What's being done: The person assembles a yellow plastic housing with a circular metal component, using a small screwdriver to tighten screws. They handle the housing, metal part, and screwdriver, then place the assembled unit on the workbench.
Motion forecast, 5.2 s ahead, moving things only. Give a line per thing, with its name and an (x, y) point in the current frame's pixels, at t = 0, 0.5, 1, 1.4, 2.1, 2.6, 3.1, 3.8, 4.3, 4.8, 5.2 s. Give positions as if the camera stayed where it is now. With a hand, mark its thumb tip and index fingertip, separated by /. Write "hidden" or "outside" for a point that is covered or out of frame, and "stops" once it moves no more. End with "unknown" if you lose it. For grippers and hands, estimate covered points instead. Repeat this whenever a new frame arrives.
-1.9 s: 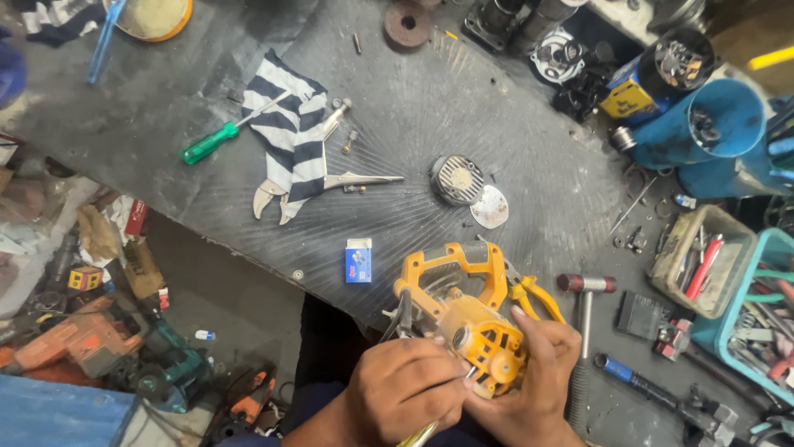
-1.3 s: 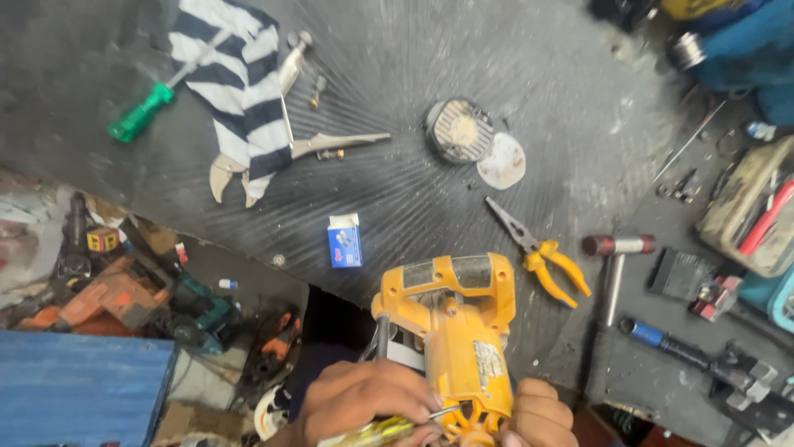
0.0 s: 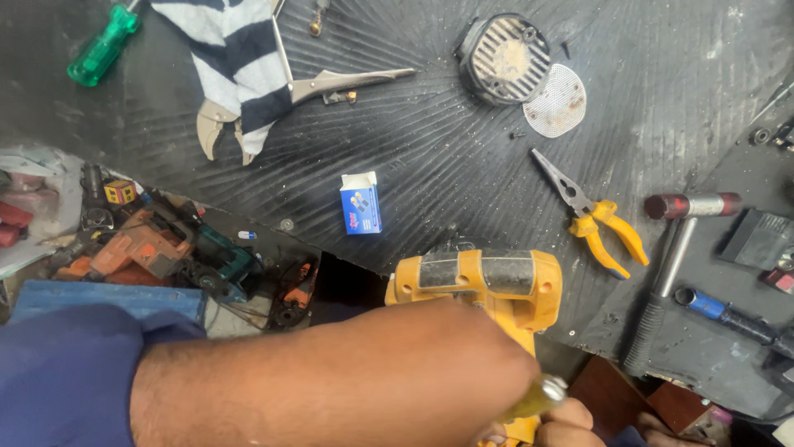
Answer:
yellow power saw housing: (496, 310) (499, 311) (504, 344) (508, 345) (497, 344) (486, 356) (477, 369) (505, 370) (511, 304) stops
small yellow screwdriver: (531, 402) (526, 405) (452, 382) (435, 401) (449, 398) (367, 320) outside outside (376, 326) (363, 330) (375, 333)
left hand: outside/(590, 413) (478, 440)/(494, 408) (469, 428)/(477, 406) outside/(457, 422) outside/(461, 421) (398, 326)/(411, 291) outside outside (397, 341)/(418, 304) (359, 354)/(389, 319) (362, 348)/(381, 321)
right hand: (493, 426)/(536, 438) (491, 437)/outside (493, 439)/outside (490, 433)/(555, 442) (465, 420)/(550, 442) outside/(613, 440) (538, 405)/(546, 372) (548, 420)/(584, 389) (633, 358)/(641, 318) (582, 113)/(597, 64) (621, 388)/(683, 351)

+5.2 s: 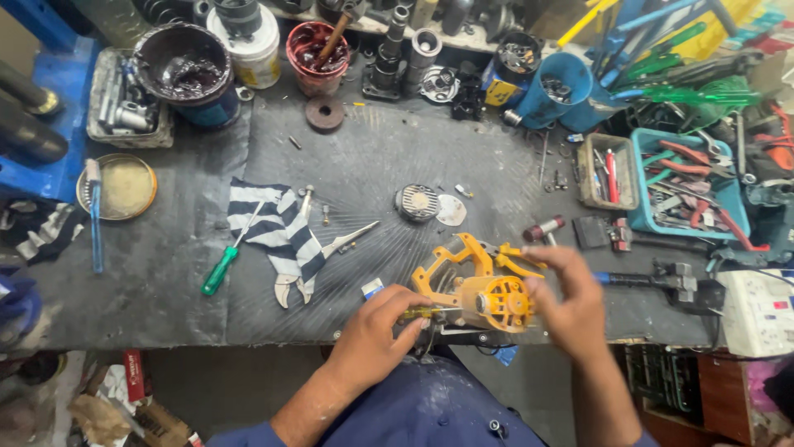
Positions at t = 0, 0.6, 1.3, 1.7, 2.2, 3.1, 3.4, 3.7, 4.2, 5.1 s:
yellow power saw housing: (479, 293) (464, 281) (466, 277) (468, 276) (464, 274) (460, 273) (463, 273) (458, 274) (460, 273) (463, 267)
small yellow screwdriver: (424, 312) (446, 298) (452, 299) (446, 296) (446, 299) (457, 298) (461, 301) (448, 300) (446, 302) (437, 297)
left hand: (422, 323)/(424, 303) (435, 309)/(443, 290) (452, 306)/(442, 296) (452, 306)/(435, 291) (449, 311)/(436, 294) (456, 305)/(436, 297) (464, 319)/(455, 293) (445, 314)/(438, 297) (449, 313)/(441, 299) (451, 297)/(431, 288)
right hand: (526, 278)/(530, 250) (471, 309)/(480, 282) (470, 305)/(476, 285) (473, 309)/(476, 289) (471, 306)/(479, 293) (471, 307)/(476, 292) (471, 308)/(477, 292) (470, 305)/(476, 293) stops

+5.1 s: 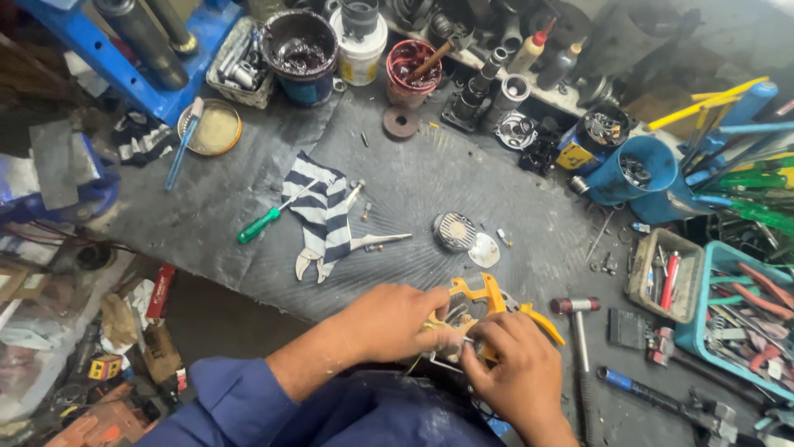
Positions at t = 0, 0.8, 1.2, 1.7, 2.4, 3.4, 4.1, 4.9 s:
yellow power saw housing: (478, 312) (478, 313) (469, 319) (462, 331) (455, 333) (455, 329) (459, 322) (478, 330)
small yellow screwdriver: (437, 327) (441, 329) (450, 343) (446, 364) (390, 335) (440, 363) (429, 355) (439, 352)
left hand: (451, 333)/(434, 316) (445, 344)/(438, 317) (442, 341)/(423, 345) (444, 374)/(426, 363) (391, 347)/(390, 325) (441, 374)/(439, 353) (446, 355)/(423, 348) (460, 356)/(457, 340)
right hand: (466, 345)/(478, 335) (466, 348)/(482, 333) (469, 360)/(479, 344) (474, 377)/(483, 358) (469, 376)/(471, 362) (470, 363)/(474, 351) (468, 359)/(470, 344) (562, 298)/(554, 278)

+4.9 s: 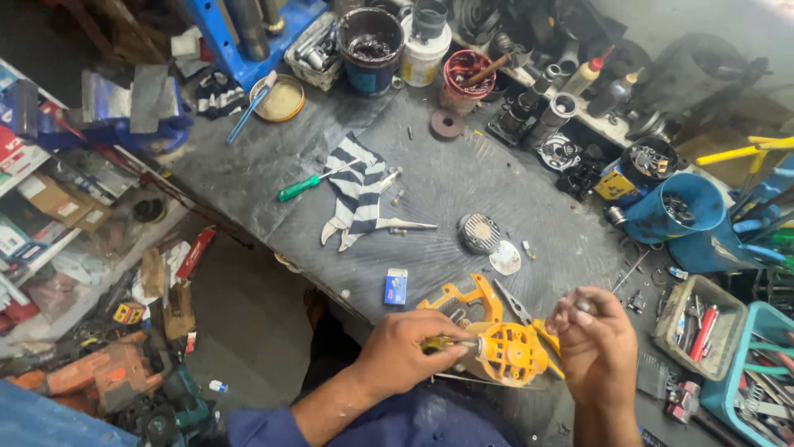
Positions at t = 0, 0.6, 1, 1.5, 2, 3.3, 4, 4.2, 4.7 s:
round slotted metal cover: (478, 232) (489, 235) (491, 234) (480, 196) stops
small carbon brush with brass end: (583, 307) (521, 256) (530, 248) (499, 200) hidden hidden hidden hidden hidden
left hand: (460, 351)/(461, 334) (487, 228)/(493, 220) (481, 241)/(496, 219) (474, 205)/(474, 179) (391, 272)/(393, 260) (395, 249)/(388, 237) (391, 175)/(395, 164) (401, 164)/(401, 155) (485, 215)/(481, 211)
right hand: (583, 319)/(577, 296) (519, 221)/(509, 242) (531, 253)/(523, 245) (500, 208)/(494, 193) (510, 198)/(505, 183) (489, 277)/(486, 266) (523, 221)/(522, 208) (550, 259)/(550, 245) (584, 302)/(583, 291)

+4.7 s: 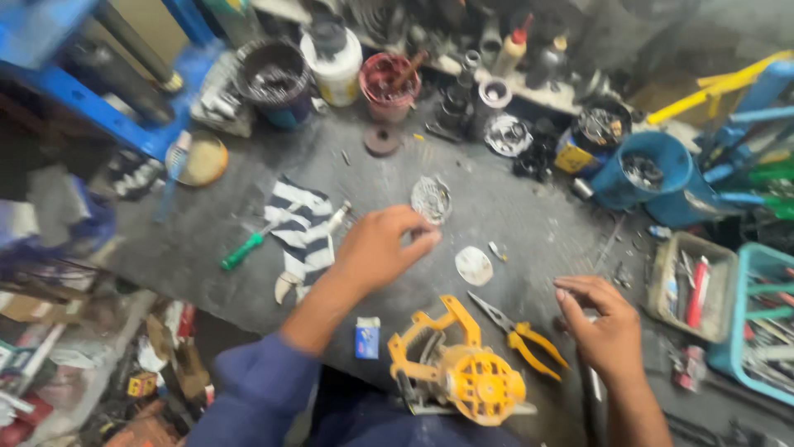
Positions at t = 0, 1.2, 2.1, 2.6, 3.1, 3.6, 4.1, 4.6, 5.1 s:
small yellow screwdriver: hidden hidden hidden (392, 325) (387, 327) (396, 341) (405, 421) (440, 430) (434, 431)
left hand: (431, 240)/(427, 234) (390, 419)/(376, 402) (403, 313)/(427, 281) (410, 334)/(416, 314) (393, 332)/(389, 291) (411, 359)/(392, 310) (416, 425)/(397, 418) (436, 437)/(425, 426) (435, 434)/(423, 425)
right hand: (561, 297)/(557, 285) (510, 403)/(513, 372) (488, 446)/(517, 421) (501, 435)/(534, 411) outside/(531, 380) (505, 431)/(517, 405) (507, 424)/(500, 410) (514, 408)/(532, 386) (499, 408)/(505, 385)

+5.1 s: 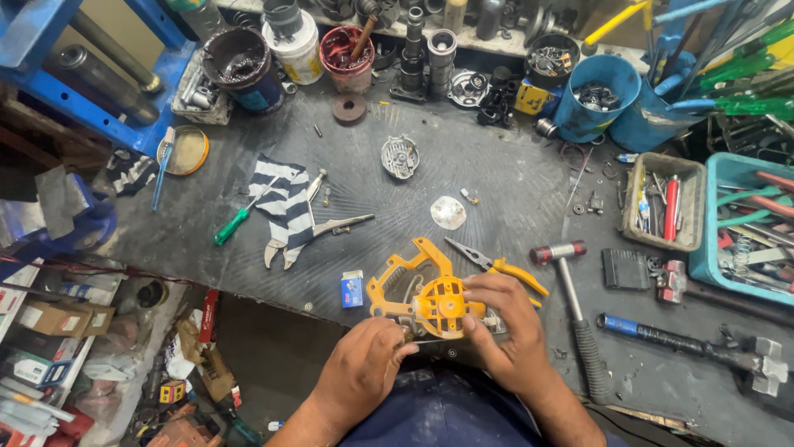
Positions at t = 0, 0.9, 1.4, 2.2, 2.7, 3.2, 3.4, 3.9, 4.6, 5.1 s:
yellow power saw housing: (428, 297) (430, 298) (427, 299) (431, 296) (431, 298) (426, 298) (426, 299) (432, 297) (432, 294) (419, 276)
small yellow screwdriver: (412, 344) (407, 344) (404, 344) (406, 342) (407, 341) (417, 341) (418, 341) (421, 341) (495, 336) (504, 340)
left hand: (414, 349)/(400, 339) (418, 349)/(407, 344) (385, 355)/(387, 348) (404, 350)/(405, 343) (416, 345)/(403, 331) (407, 343)/(410, 332) (411, 340)/(413, 324) (417, 346)/(426, 339) (451, 360)/(477, 354) (481, 337)/(498, 326)
right hand: (469, 318)/(470, 294) (468, 307)/(453, 280) (469, 306)/(454, 278) (467, 308)/(456, 280) (466, 308)/(455, 280) (467, 307)/(454, 278) (466, 306)/(454, 277) (512, 294)/(504, 270) (483, 355)/(492, 312) (484, 343)/(487, 333)

